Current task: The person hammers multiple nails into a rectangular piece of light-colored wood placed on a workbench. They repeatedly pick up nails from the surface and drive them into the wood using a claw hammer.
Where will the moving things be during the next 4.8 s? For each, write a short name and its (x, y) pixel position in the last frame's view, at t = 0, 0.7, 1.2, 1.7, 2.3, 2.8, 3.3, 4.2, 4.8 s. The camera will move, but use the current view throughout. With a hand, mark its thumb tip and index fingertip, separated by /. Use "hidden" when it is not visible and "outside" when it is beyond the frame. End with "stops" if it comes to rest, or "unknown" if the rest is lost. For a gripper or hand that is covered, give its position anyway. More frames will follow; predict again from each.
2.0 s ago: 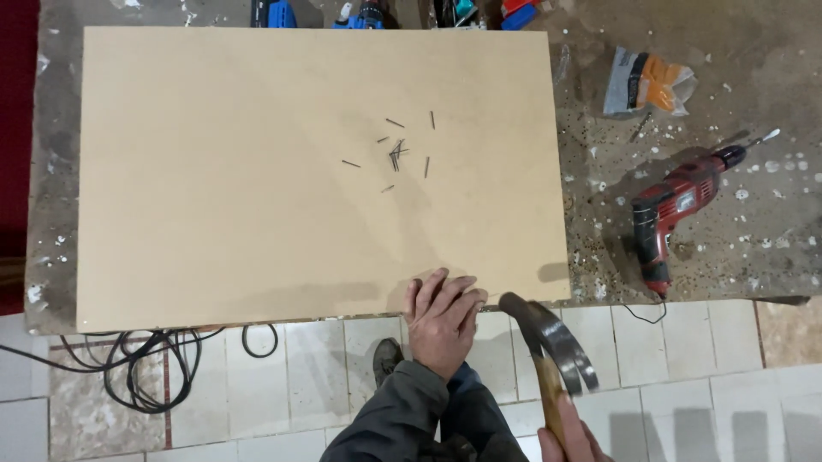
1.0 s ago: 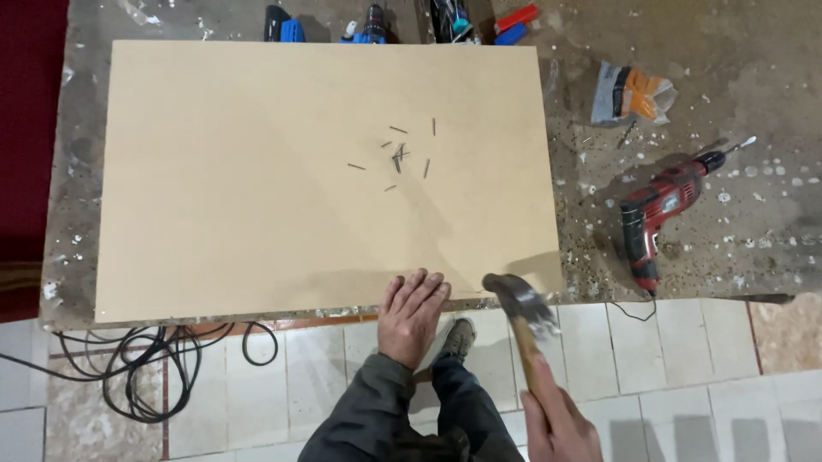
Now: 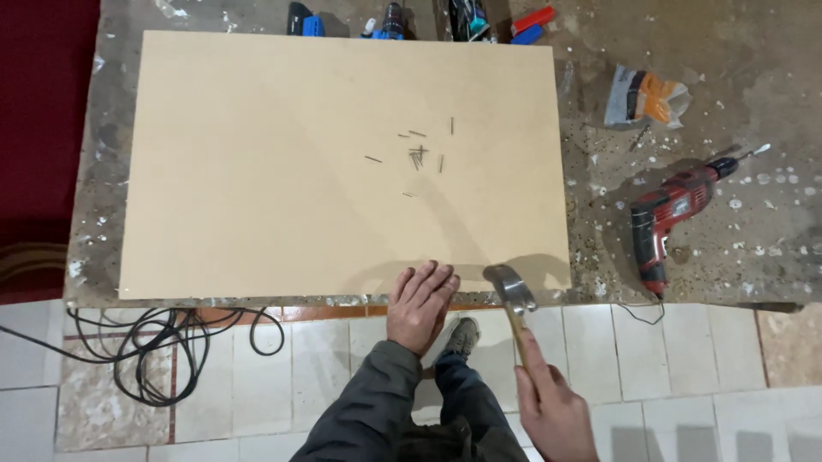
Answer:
claw hammer with wooden handle: (519, 321) (519, 329) (521, 329) (526, 320) (532, 306) (527, 305) (461, 322) (456, 324) (444, 311)
small steel nail: (441, 163) (441, 163) hidden hidden hidden (402, 277) hidden hidden hidden
left hand: (447, 292)/(455, 278) (413, 197)/(408, 182) (448, 169)/(444, 163) (406, 233)/(403, 219) (380, 294)/(381, 287) (395, 285)/(396, 280) (397, 285)/(398, 282) (394, 284)/(396, 281) (394, 283)/(395, 275)
right hand: (518, 378)/(531, 338) (520, 383)/(531, 343) (518, 380)/(533, 338) (523, 372)/(538, 329) (529, 359)/(548, 317) (522, 360)/(540, 318) (463, 381)/(473, 339) (454, 379)/(465, 338) (450, 367)/(463, 322)

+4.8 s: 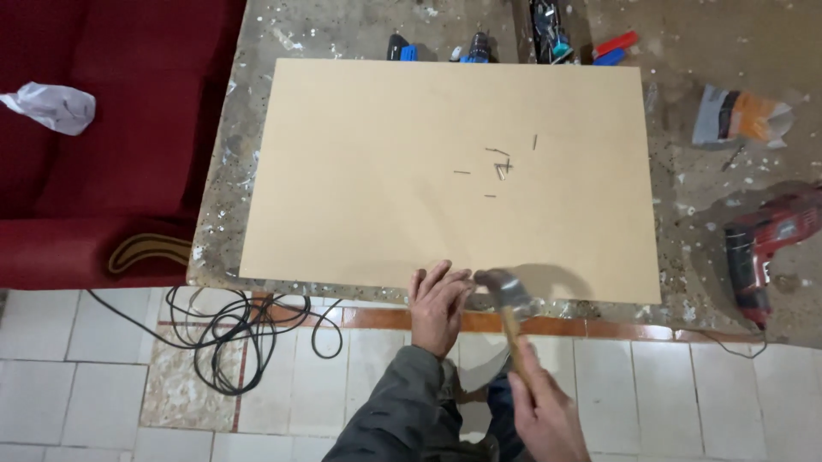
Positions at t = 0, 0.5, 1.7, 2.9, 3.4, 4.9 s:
claw hammer with wooden handle: (511, 323) (515, 330) (517, 324) (491, 297) (556, 311) (608, 310)
left hand: (463, 290)/(465, 282) (439, 287)/(449, 276) (439, 283)/(450, 271) (361, 292)/(388, 269) (461, 295)/(510, 291) (434, 202)/(434, 186)
right hand: (513, 381)/(531, 337) (513, 385)/(529, 345) (516, 377)/(528, 337) (514, 349)/(510, 302) (584, 367)/(579, 321) (625, 366)/(629, 319)

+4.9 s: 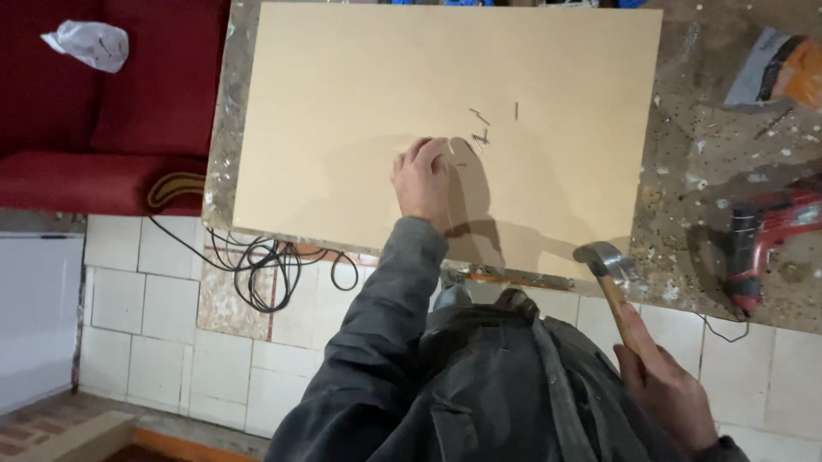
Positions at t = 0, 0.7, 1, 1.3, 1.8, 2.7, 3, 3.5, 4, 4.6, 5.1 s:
claw hammer with wooden handle: (611, 293) (570, 309) (483, 305) (441, 356) (441, 372) (396, 291) (376, 272) (384, 269) (393, 286) (389, 268) (398, 284)
small steel nail: hidden (378, 184) hidden hidden hidden (376, 226) (377, 226) (378, 225) (383, 227) hidden hidden
left hand: (437, 158)/(438, 139) (388, 189)/(391, 179) (347, 254)/(351, 245) (353, 272)/(352, 263) (365, 232)/(365, 225) (372, 231)/(373, 224) (373, 230)/(371, 224) (373, 229)/(371, 223) (363, 232)/(360, 215) (356, 230)/(354, 217) (355, 228)/(355, 216)
right hand: (617, 352)/(631, 305) (563, 362)/(582, 319) (487, 358)/(492, 310) (472, 411)/(460, 366) (450, 431)/(454, 389) (391, 345)/(403, 305) (377, 320)/(383, 283) (381, 319)/(385, 280) (391, 333)/(397, 294) (389, 319)/(394, 281) (392, 318)/(392, 287)

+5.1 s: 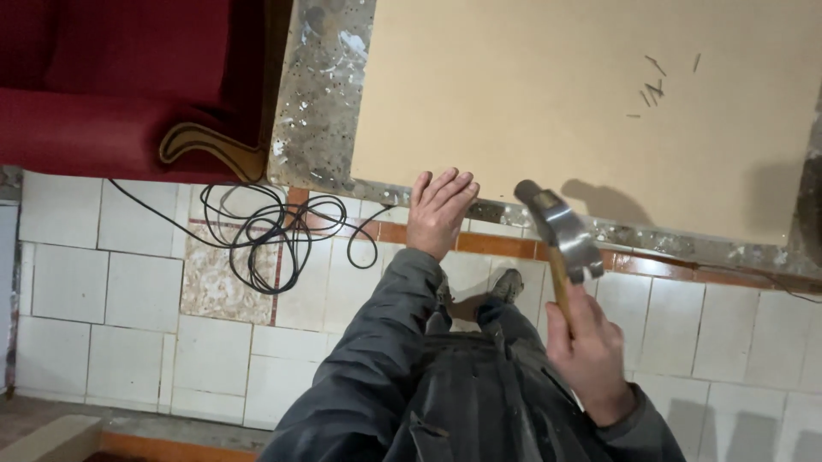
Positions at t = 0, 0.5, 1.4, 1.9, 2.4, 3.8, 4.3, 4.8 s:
claw hammer with wooden handle: (561, 263) (530, 236) (767, 251) (745, 244) (753, 235) (763, 267) (773, 235) (802, 199)
small steel nail: (696, 63) (696, 63) (696, 63) (696, 63) (696, 63) hidden outside hidden
left hand: (467, 201)/(473, 187) (470, 202)/(475, 188) (434, 217)/(403, 200) (525, 221)/(557, 201) (583, 202)/(616, 200) (723, 118)/(726, 108) outside outside
right hand: (547, 300)/(561, 266) (537, 287)/(551, 248) (741, 298)/(779, 261) (736, 300)/(763, 258) (749, 296)/(774, 252) (744, 315)/(784, 280) (759, 283)/(790, 242) unknown

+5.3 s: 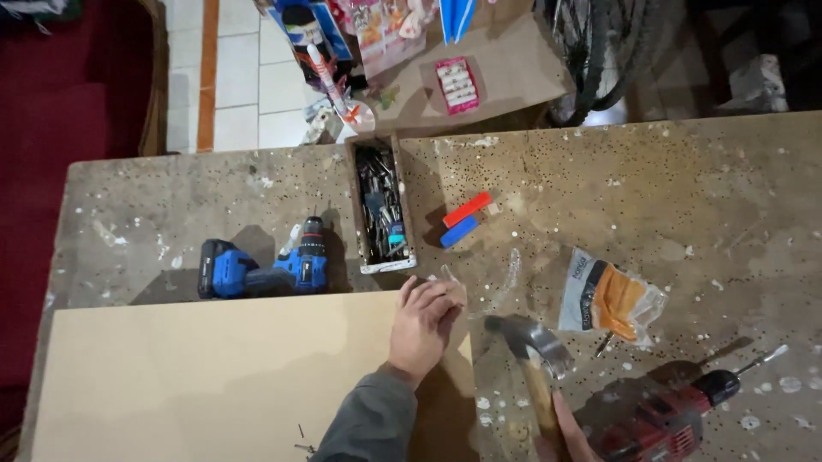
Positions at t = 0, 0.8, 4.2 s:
claw hammer with wooden handle: (537, 375) (511, 351) (528, 348)
left hand: (453, 314)/(459, 303) (453, 316)/(460, 306) (204, 404)/(195, 387)
right hand: (541, 459)/(545, 433) (518, 418)/(528, 371) (549, 423)/(567, 404)

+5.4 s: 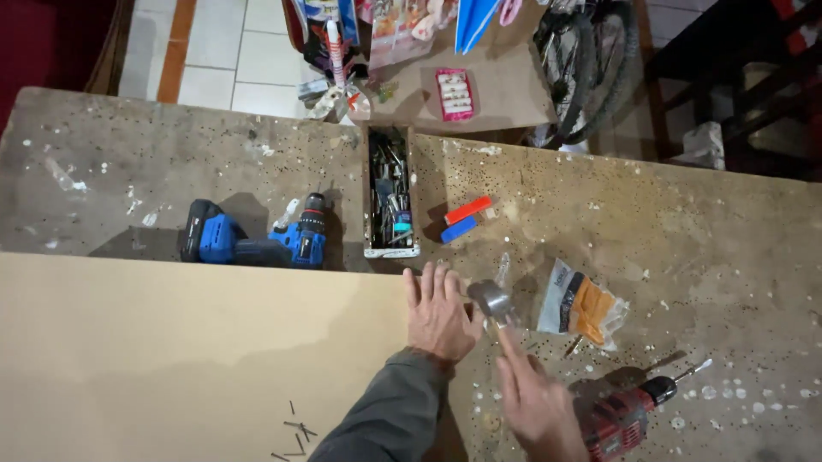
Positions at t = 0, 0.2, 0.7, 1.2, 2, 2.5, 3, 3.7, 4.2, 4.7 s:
claw hammer with wooden handle: (500, 323) (523, 335) (496, 329) (516, 339) (545, 381) outside outside outside outside outside
left hand: (479, 306)/(453, 274) (478, 306)/(452, 271) (478, 305)/(452, 271) (477, 311)/(452, 271) (470, 341)/(444, 297) (280, 461)/(280, 441) (298, 448)/(293, 430) (259, 458)/(259, 442) (278, 452)/(280, 443) (285, 449)/(284, 436)
right hand: (509, 372)/(511, 342) (516, 374)/(525, 336) (504, 370)/(513, 343) (505, 369)/(507, 350) (513, 421)/(526, 417) outside outside outside outside outside

